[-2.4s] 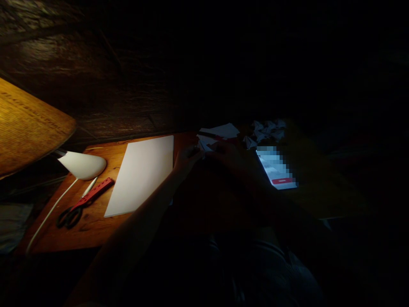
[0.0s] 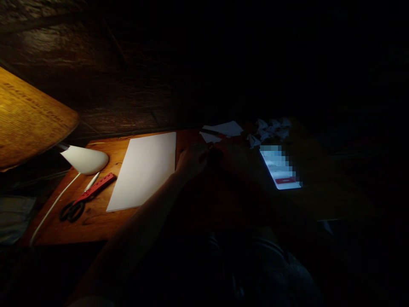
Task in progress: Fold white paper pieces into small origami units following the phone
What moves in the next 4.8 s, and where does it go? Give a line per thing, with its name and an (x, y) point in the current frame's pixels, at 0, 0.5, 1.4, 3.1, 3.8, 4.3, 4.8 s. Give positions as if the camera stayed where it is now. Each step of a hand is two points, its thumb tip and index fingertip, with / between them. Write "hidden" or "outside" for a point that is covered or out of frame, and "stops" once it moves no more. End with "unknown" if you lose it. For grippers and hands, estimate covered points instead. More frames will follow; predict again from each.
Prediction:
right hand: (215, 154)/(210, 151) (214, 154)/(211, 152) (217, 154)/(213, 154) (209, 153)/(215, 149) (213, 155)/(219, 150) (212, 155)/(215, 144) (216, 152)/(214, 149)

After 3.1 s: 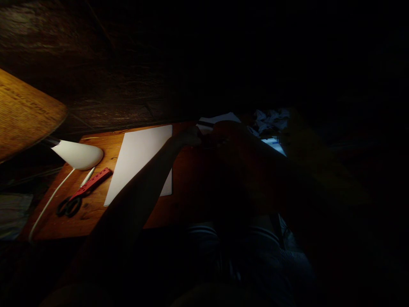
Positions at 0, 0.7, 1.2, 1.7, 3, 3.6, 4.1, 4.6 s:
small folded white paper piece: hidden hidden (207, 136) (206, 142) (205, 143) (205, 144) (203, 141) (202, 147)
right hand: (206, 146)/(212, 142) (210, 148)/(216, 143) (210, 148)/(212, 137) (214, 145)/(211, 142) (213, 146)/(209, 145) (212, 146)/(209, 144) (211, 145)/(207, 144) (208, 150)/(207, 150)

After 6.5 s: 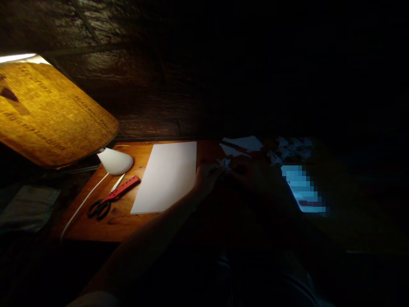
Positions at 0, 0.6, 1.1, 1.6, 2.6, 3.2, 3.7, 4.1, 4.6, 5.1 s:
right hand: (227, 171)/(230, 172) (228, 167)/(230, 170) (228, 168)/(229, 171) (226, 165)/(233, 172) (225, 165)/(231, 170) (226, 165)/(231, 169) (224, 164)/(232, 171) (224, 164)/(230, 171) (225, 163)/(229, 171) (223, 168)/(226, 171)

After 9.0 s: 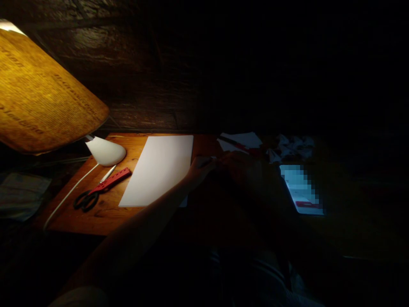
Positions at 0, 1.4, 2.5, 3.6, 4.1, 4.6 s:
left hand: (218, 162)/(217, 170) (221, 161)/(221, 161) (221, 162)/(221, 166) (219, 160)/(220, 161) stops

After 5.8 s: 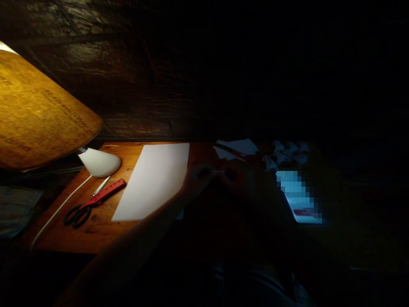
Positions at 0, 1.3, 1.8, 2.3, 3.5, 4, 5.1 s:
left hand: (216, 173)/(215, 173) (215, 171)/(217, 172) (217, 171)/(216, 174) (211, 166)/(212, 165) (213, 169)/(209, 172) (214, 171)/(210, 168) (215, 175)/(218, 174)
right hand: (219, 172)/(219, 173) (220, 171)/(218, 174) (222, 171)/(220, 177) (227, 162)/(223, 166) (218, 172)/(216, 173) (218, 175)/(216, 174) (224, 165)/(222, 169)

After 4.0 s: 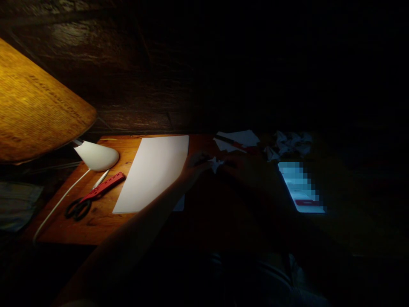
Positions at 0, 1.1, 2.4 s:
left hand: (215, 163)/(211, 159) (215, 167)/(219, 166) (198, 156)/(201, 155)
right hand: (219, 166)/(217, 166) (225, 157)/(223, 160) (219, 178)/(215, 170)

